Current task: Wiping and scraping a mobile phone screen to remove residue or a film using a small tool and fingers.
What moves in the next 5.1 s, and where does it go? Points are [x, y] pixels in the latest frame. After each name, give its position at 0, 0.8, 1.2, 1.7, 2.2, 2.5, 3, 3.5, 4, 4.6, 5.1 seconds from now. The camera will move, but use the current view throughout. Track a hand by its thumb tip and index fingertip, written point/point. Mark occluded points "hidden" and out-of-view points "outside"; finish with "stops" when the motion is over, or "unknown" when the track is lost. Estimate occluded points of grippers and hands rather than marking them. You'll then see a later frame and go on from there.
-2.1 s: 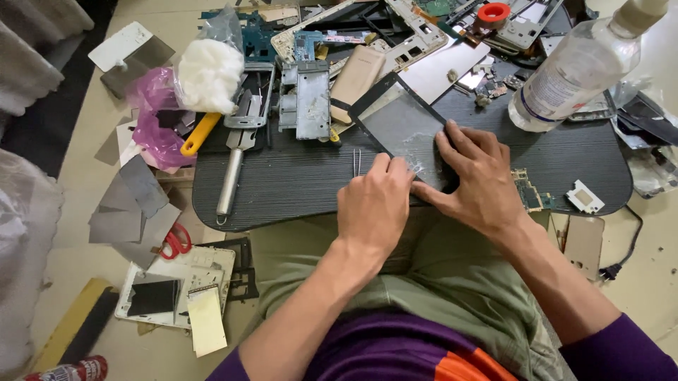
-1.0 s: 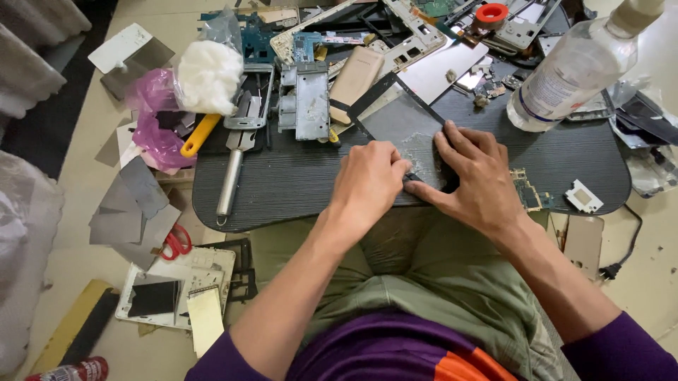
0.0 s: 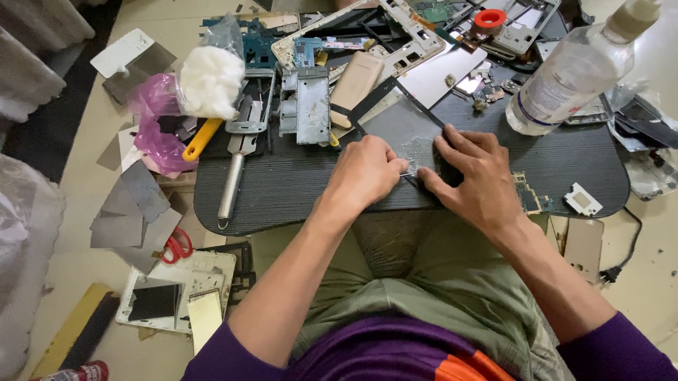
left hand: [398, 166]/[396, 182] [400, 170]/[394, 182] [396, 177]/[388, 184] [392, 181]/[385, 186] [392, 185]/[382, 189] [390, 184]/[383, 187] [391, 183]/[384, 187] [392, 181]/[385, 187] [392, 179]/[386, 184] [383, 179]/[383, 193] [392, 180]/[386, 188]
right hand: [421, 172]/[434, 138] [422, 166]/[434, 136] [416, 165]/[429, 144] [409, 172]/[414, 165] [408, 171]/[418, 170] [409, 171]/[421, 170] [409, 168]/[420, 172] [415, 162]/[424, 161] [431, 143]/[434, 144] [316, 114]/[317, 116] [399, 155]/[420, 125]

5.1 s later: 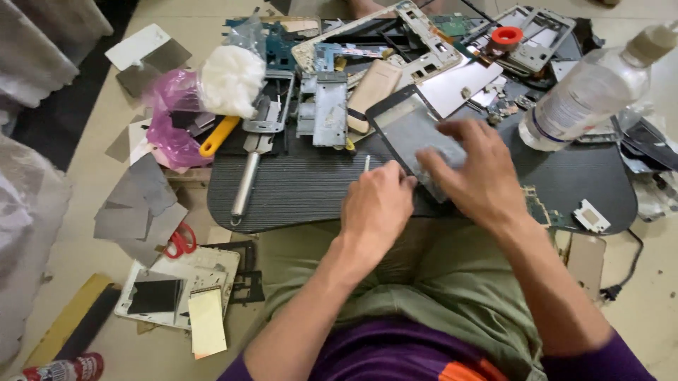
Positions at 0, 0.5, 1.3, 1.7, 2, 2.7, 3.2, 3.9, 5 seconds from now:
cracked phone screen glass with black border: [422, 141] [418, 138] [421, 136] [420, 134] [433, 127] [419, 137] stops
metal tweezers: hidden [414, 184] [411, 160] [412, 160] [418, 157] [398, 153] [415, 179] [413, 182] [409, 181]
left hand: [410, 182]/[402, 189] [411, 178]/[407, 190] [407, 155]/[399, 163] [408, 156]/[400, 163] [423, 148]/[417, 166] [422, 164]/[411, 167] [414, 175]/[409, 181] [414, 187]/[402, 193] [415, 184]/[401, 191]
right hand: [418, 157]/[439, 129] [426, 197]/[457, 138] [417, 183]/[443, 141] [415, 184]/[443, 137] [416, 177]/[453, 130] [417, 181]/[442, 141] [419, 174]/[440, 140] [418, 177]/[433, 146] [413, 179]/[431, 144]

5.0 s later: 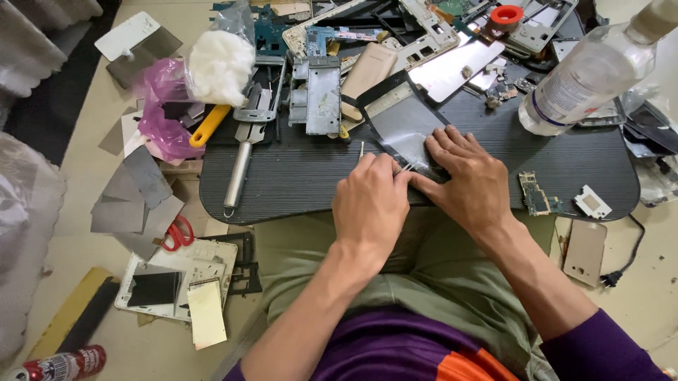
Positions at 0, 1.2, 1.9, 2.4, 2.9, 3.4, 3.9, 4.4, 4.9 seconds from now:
left hand: [408, 174]/[394, 181] [392, 167]/[390, 183] [391, 176]/[386, 183] [397, 175]/[392, 181] [396, 168]/[388, 175] [393, 171]/[383, 183] [395, 176]/[384, 189] [390, 174]/[380, 184] [393, 170]/[381, 177]
right hand: [407, 169]/[424, 133] [402, 176]/[424, 134] [402, 180]/[428, 134] [402, 182]/[429, 134] [402, 182]/[427, 134] [401, 182]/[424, 136] [403, 184]/[426, 137] [402, 185]/[426, 138] [414, 165]/[412, 152]

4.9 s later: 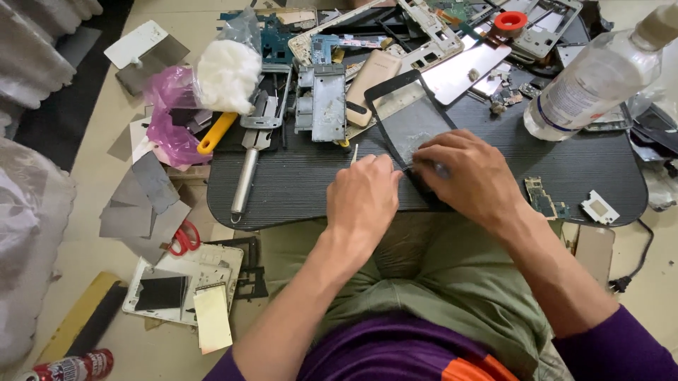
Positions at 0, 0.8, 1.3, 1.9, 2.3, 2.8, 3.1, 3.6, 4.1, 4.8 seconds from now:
metal tweezers: [403, 171] [401, 169] hidden hidden hidden hidden hidden [382, 160] [392, 160] [392, 151]
left hand: [397, 173]/[385, 180] [393, 174]/[388, 181] [392, 175]/[387, 181] [392, 173]/[386, 183] [387, 171]/[382, 185] [389, 178]/[383, 189] [409, 163]/[391, 184] [415, 162]/[411, 175] [423, 160]/[415, 164] [421, 148]/[410, 155]
right hand: [418, 168]/[415, 155] [410, 160]/[414, 160] [411, 157]/[415, 160] [418, 136]/[422, 136] [343, 112]/[347, 109] [362, 111]/[356, 101] [418, 179]/[460, 128] [415, 194]/[454, 145] [423, 181]/[460, 135] [416, 179]/[452, 131]

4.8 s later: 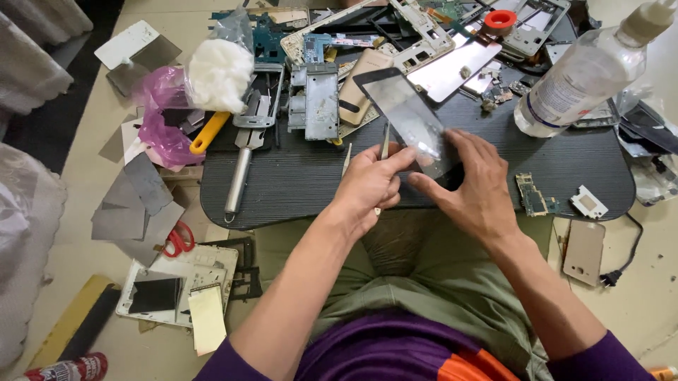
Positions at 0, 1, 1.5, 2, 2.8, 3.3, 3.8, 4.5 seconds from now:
metal tweezers: [385, 150] [377, 153] [375, 154] [377, 157] [402, 176] stops
left hand: [413, 147]/[402, 154] [407, 160]/[398, 157] [408, 160]/[394, 161] [405, 163]/[395, 172] [405, 184]/[397, 189] [407, 182]/[399, 190] [404, 179]/[398, 186] [403, 178]/[396, 181]
right hand: [409, 178]/[444, 129] [403, 176]/[429, 133] [401, 178]/[435, 129] [405, 175]/[431, 128] [408, 174]/[431, 132] [409, 175]/[429, 133] [407, 174]/[429, 134] [402, 181]/[427, 139]

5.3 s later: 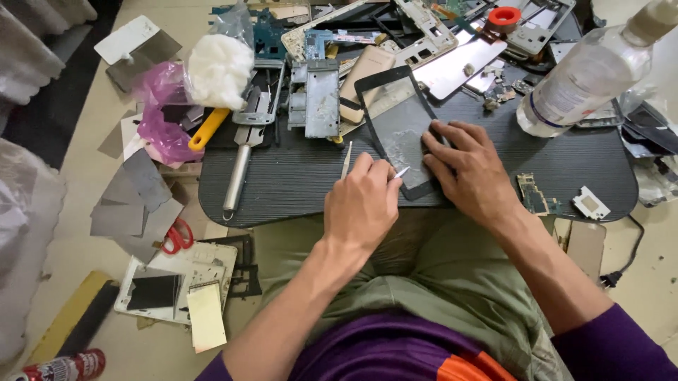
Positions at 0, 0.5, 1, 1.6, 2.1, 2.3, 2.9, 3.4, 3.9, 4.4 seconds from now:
cracked phone screen glass with black border: [400, 132] [401, 130] [407, 129] [415, 127] stops
metal tweezers: [397, 176] [399, 173] [397, 173] [407, 169] [418, 169] [419, 167] [424, 167] [426, 167] [429, 169] [422, 169]
left hand: [396, 181]/[390, 178] [397, 176]/[389, 179] [400, 181]/[395, 173] [408, 175]/[398, 169] [421, 174]/[407, 171] [423, 173]/[409, 168] [429, 172]/[413, 168] [431, 170]/[415, 165] [432, 163]/[417, 162] [424, 175]/[409, 173]
right hand: [426, 158]/[421, 134] [425, 158]/[421, 133] [438, 148]/[441, 123] [439, 179]/[451, 135] [436, 176]/[455, 135] [436, 177]/[457, 134] [439, 179]/[458, 133] stops

